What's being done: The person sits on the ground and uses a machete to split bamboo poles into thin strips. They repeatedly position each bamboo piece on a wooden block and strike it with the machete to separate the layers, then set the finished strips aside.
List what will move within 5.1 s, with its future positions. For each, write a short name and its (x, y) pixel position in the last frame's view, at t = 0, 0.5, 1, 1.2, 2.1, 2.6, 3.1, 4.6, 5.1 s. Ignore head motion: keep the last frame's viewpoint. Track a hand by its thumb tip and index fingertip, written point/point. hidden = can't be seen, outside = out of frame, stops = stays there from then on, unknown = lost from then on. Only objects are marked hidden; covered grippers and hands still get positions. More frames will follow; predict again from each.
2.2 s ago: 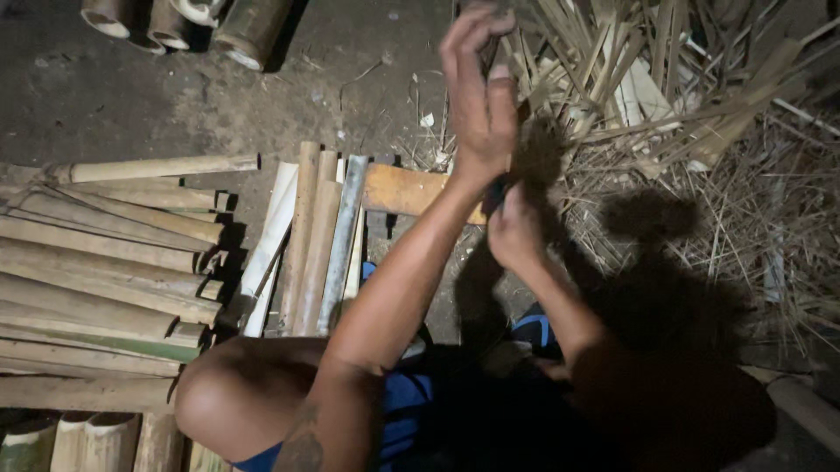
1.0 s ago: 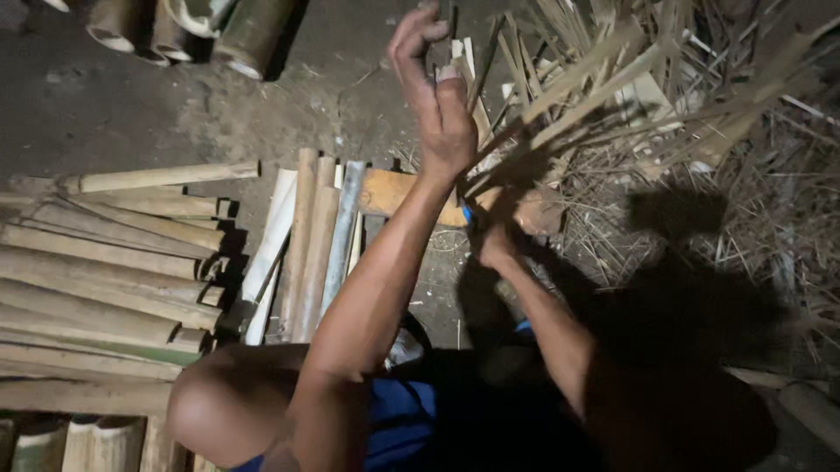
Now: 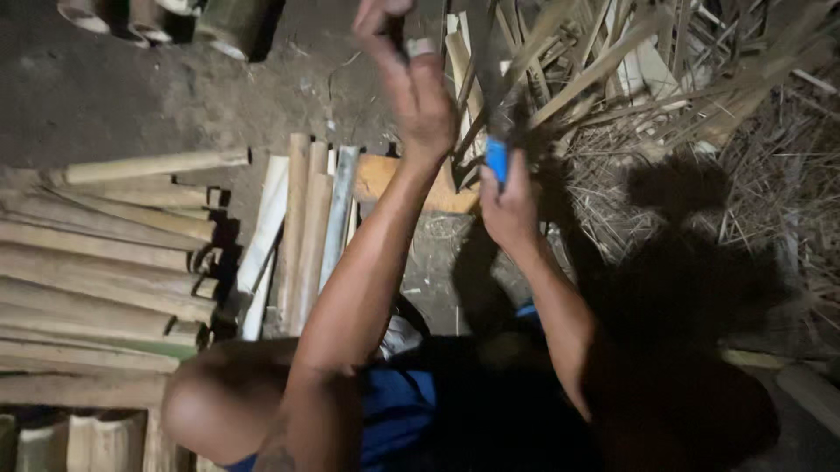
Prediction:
machete with blue handle: (499, 111) (503, 209) (489, 225) (457, 240) (410, 205) (475, 229) (467, 229) (465, 211) (478, 234)
split bamboo slat, grayish tan: (430, 111) (410, 154) (424, 210) (432, 234) (411, 226) (415, 209) (426, 208) (445, 307) (431, 163)
left hand: (424, 63)/(399, 18) (352, 87)/(344, 55) (398, 169)/(388, 162) (419, 209)/(404, 200) (368, 185)/(363, 185) (370, 172)/(369, 156) (406, 177)/(392, 160) (446, 233)/(463, 233) (451, 171)/(457, 150)
right hand: (490, 203)/(498, 188) (522, 251)/(524, 236) (503, 274)/(508, 266) (483, 298)/(480, 300) (447, 272)/(452, 255) (479, 259)/(490, 252) (481, 270)/(485, 267) (470, 265)/(476, 270) (481, 272)/(484, 273)

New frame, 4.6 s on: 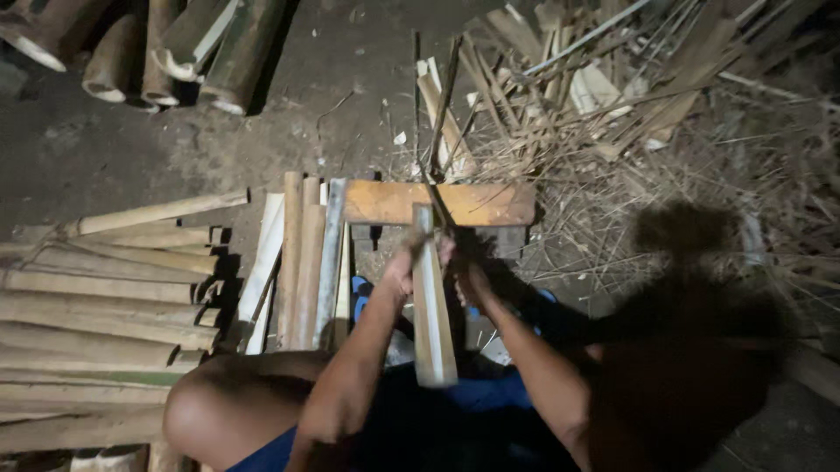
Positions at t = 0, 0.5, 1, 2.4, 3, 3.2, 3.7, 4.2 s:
machete with blue handle: (441, 210) (455, 229) (424, 224) (416, 191) (446, 216) (419, 204) (276, 262) (247, 302)
split bamboo slat, grayish tan: (429, 295) (395, 155) (371, 197) (370, 174) (342, 160) (300, 138) (162, 256) (83, 367)
left hand: (422, 226)/(439, 227) (413, 160)/(417, 143) (312, 155)/(333, 159) (366, 132)/(333, 133) (370, 166)/(351, 160) (336, 160)/(331, 165) (242, 283)/(216, 297) (157, 341)/(121, 368)
right hand: (450, 258)/(457, 264) (460, 263)/(465, 266) (437, 253)/(437, 253) (439, 252)/(441, 248) (454, 252)/(456, 266) (443, 248)/(446, 268) (328, 287)/(343, 299) (303, 323)/(318, 326)

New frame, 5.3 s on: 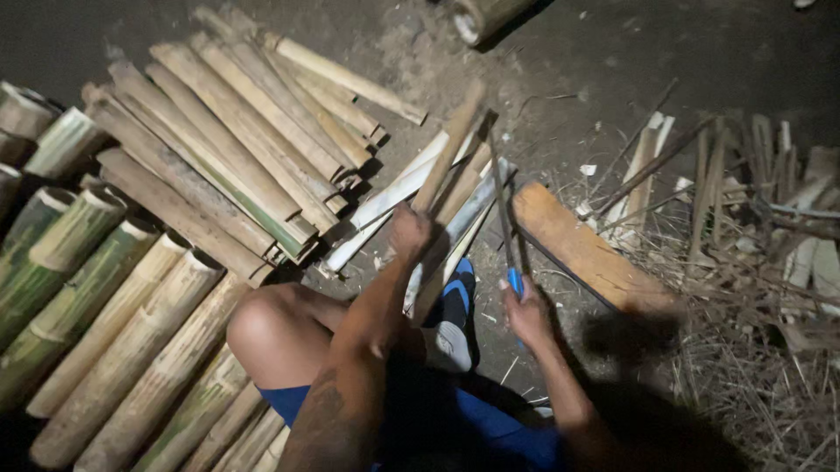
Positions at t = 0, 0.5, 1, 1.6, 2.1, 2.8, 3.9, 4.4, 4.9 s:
machete with blue handle: (504, 216) (689, 215) outside outside (831, 304) (826, 266) (630, 251) (709, 249) (644, 231)
split bamboo slat, tan with white inside: (444, 164) (607, 111) (734, 324) (742, 341) (747, 342) (779, 336) (771, 267) outside (772, 227)
left hand: (424, 209)/(409, 205) (614, 157)/(603, 107) (696, 335)/(733, 282) (700, 346)/(741, 300) (709, 339)/(740, 291) outside (771, 212)/(778, 196) outside (770, 174)/(783, 174)
right hand: (502, 285)/(508, 294) (637, 308)/(638, 305) (762, 434)/(790, 398) (755, 443)/(790, 405) (777, 424)/(820, 413) (798, 403)/(815, 391) (603, 287)/(609, 277) (649, 289)/(675, 287) (616, 286)/(632, 282)

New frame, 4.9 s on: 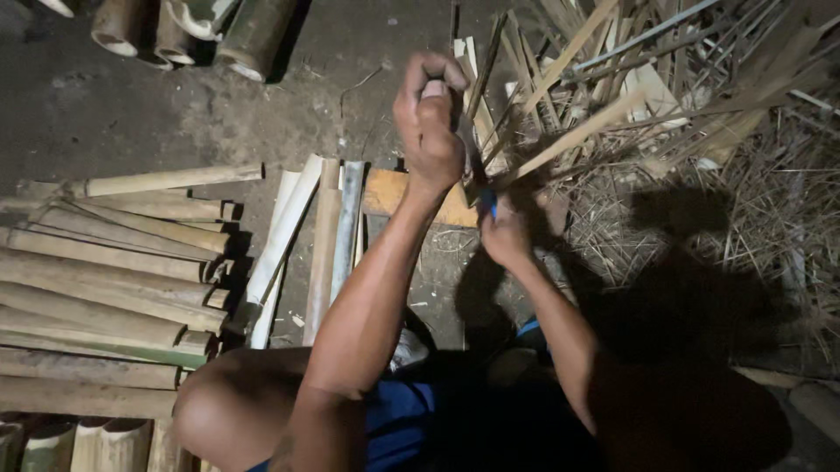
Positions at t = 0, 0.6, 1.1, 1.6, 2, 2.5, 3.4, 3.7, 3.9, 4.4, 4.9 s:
machete with blue handle: (475, 157) (494, 134) (590, 179) (482, 205) (461, 208) (433, 201) (440, 180) (480, 225) (456, 184) (473, 215) (534, 244)
split bamboo slat, tan with white inside: (453, 138) (465, 138) (442, 172) (463, 211) (451, 223) (430, 211) (437, 202) (441, 211) (443, 201) (421, 187) (369, 125)
left hand: (435, 89)/(455, 79) (447, 82)/(463, 79) (427, 104)/(396, 80) (455, 180)/(445, 170) (440, 193)/(427, 188) (386, 170)/(380, 161) (438, 187)/(419, 184) (438, 178)/(418, 176) (434, 163)/(416, 164) (395, 145)/(378, 141) (389, 149)/(359, 136)
right hand: (483, 217)/(495, 205) (485, 216)/(494, 207) (574, 240)/(580, 239) (504, 295)/(506, 265) (480, 285)/(489, 262) (452, 277)/(463, 252) (463, 278)/(474, 255) (477, 264)/(491, 252) (472, 263)/(486, 247) (460, 253)/(473, 247) (541, 274)/(555, 258)

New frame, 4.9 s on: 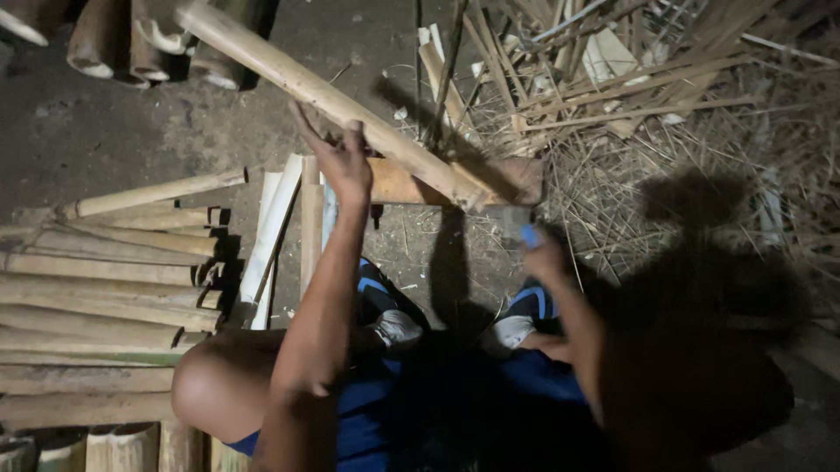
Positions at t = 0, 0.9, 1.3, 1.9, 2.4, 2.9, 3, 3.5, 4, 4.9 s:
machete with blue handle: (512, 212) (459, 179) (489, 189) (468, 178) (481, 178) (490, 171) (489, 170) (321, 202) (247, 286) (306, 229)
split bamboo slat, tan with white inside: (335, 108) (437, 155) (401, 172) (416, 156) (423, 144) (397, 141) (388, 133) (199, 184) (52, 351) (105, 410)
split bamboo slat, white inside: (273, 227) (273, 227) (273, 227) (273, 227) (273, 227) (273, 227) (273, 227) (273, 227) (273, 227) (290, 238)
left hand: (355, 127)/(328, 119) (371, 114)/(385, 108) (322, 129)/(350, 141) (403, 130)/(370, 103) (410, 106)/(375, 94) (385, 122)/(341, 128) (415, 138)/(381, 128) (277, 232)/(251, 231) (137, 343)/(104, 370) (284, 281)/(280, 268)
right hand: (521, 239)/(533, 223) (473, 240)/(481, 219) (490, 227)/(494, 210) (491, 233)/(500, 215) (487, 222)/(504, 203) (504, 224)/(514, 219) (500, 225)/(509, 225) (371, 252)/(375, 235) (307, 307)/(311, 292) (355, 275)/(361, 269)

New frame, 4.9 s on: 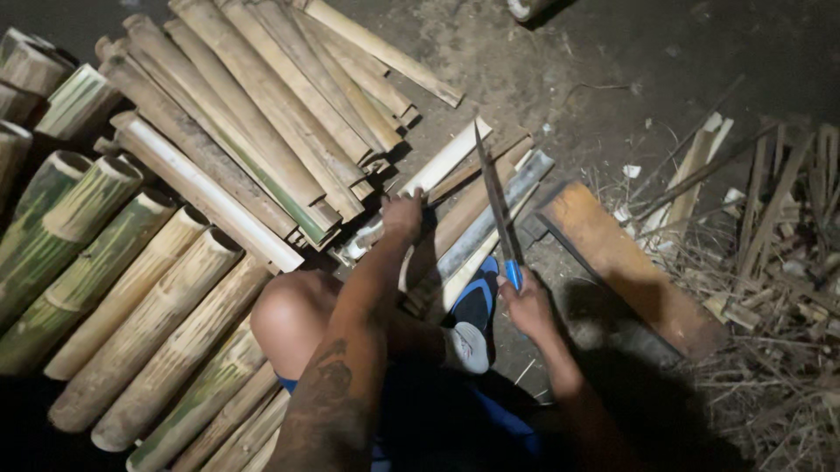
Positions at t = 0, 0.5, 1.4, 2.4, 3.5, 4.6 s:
machete with blue handle: (496, 203) (607, 197) outside outside outside (618, 266)
split bamboo slat, white inside: (453, 184) (522, 132) (789, 359) (805, 366) outside (768, 253)
left hand: (414, 211)/(418, 196) (512, 191)/(502, 163) (771, 390)/(830, 329) (781, 389)/(837, 341) outside (793, 220)/(788, 185)
right hand: (502, 279)/(508, 276) (573, 286)/(575, 291) outside (814, 464)/outside outside (600, 304)/(602, 301)

